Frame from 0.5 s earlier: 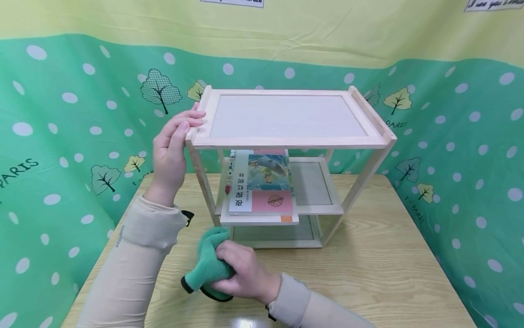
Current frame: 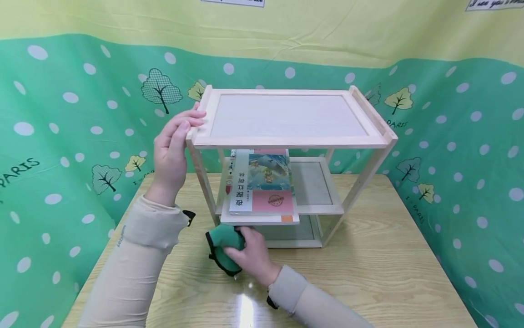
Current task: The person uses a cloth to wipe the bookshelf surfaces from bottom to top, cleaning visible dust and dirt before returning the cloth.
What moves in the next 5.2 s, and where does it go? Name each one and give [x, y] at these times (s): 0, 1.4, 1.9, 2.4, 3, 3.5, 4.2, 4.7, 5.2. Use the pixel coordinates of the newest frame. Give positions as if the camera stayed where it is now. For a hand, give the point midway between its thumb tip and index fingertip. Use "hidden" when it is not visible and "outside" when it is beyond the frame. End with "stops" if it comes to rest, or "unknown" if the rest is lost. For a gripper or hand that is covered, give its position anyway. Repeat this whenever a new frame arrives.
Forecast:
green cloth with black trim: [224, 248] [222, 242] [223, 243] [222, 242] [219, 238] [222, 242] [225, 243] [226, 237] [225, 237]
right hand: [223, 239] [221, 231] [222, 237] [222, 224] [219, 219] [221, 231] [225, 242] [228, 227] [228, 217]

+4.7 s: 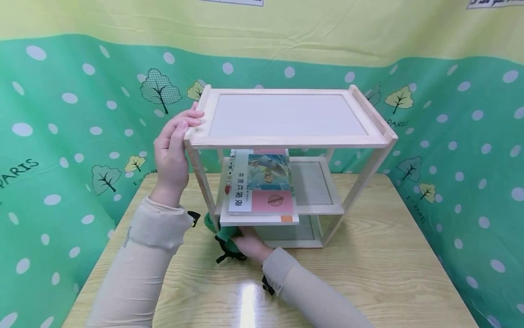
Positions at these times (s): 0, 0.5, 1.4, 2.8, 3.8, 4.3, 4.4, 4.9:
green cloth with black trim: [226, 238] [224, 237] [227, 245] [219, 242] [227, 250] [235, 256] [237, 255] [260, 253]
right hand: [228, 227] [228, 218] [222, 233] [220, 218] [222, 242] [227, 253] [231, 252] [262, 253]

